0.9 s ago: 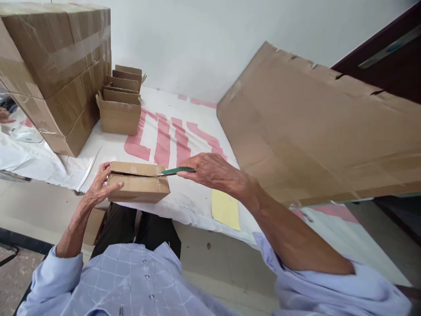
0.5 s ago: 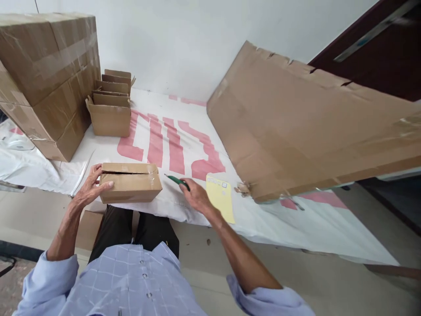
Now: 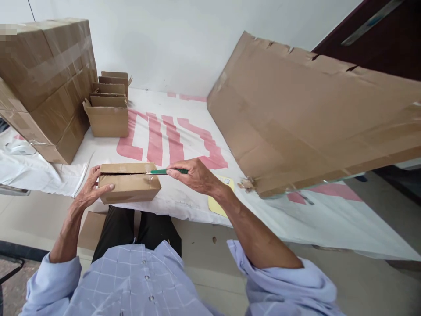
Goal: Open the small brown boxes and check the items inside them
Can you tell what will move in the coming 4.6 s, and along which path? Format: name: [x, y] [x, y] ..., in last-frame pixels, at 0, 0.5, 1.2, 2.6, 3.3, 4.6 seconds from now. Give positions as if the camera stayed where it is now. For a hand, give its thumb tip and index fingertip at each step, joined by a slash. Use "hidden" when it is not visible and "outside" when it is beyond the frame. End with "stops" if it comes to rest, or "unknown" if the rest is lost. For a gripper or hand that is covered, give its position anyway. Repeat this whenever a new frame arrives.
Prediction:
small brown cardboard box: [128, 183] [130, 182] [128, 178] [130, 183] [131, 183] [148, 182]
green utility knife: [168, 172] [170, 182] [172, 194] stops
green can with blue and white label: hidden hidden hidden [126, 183] [125, 184] [147, 155]
left hand: [112, 184]/[110, 172] [113, 185]/[110, 170] [105, 175]/[106, 162] unknown

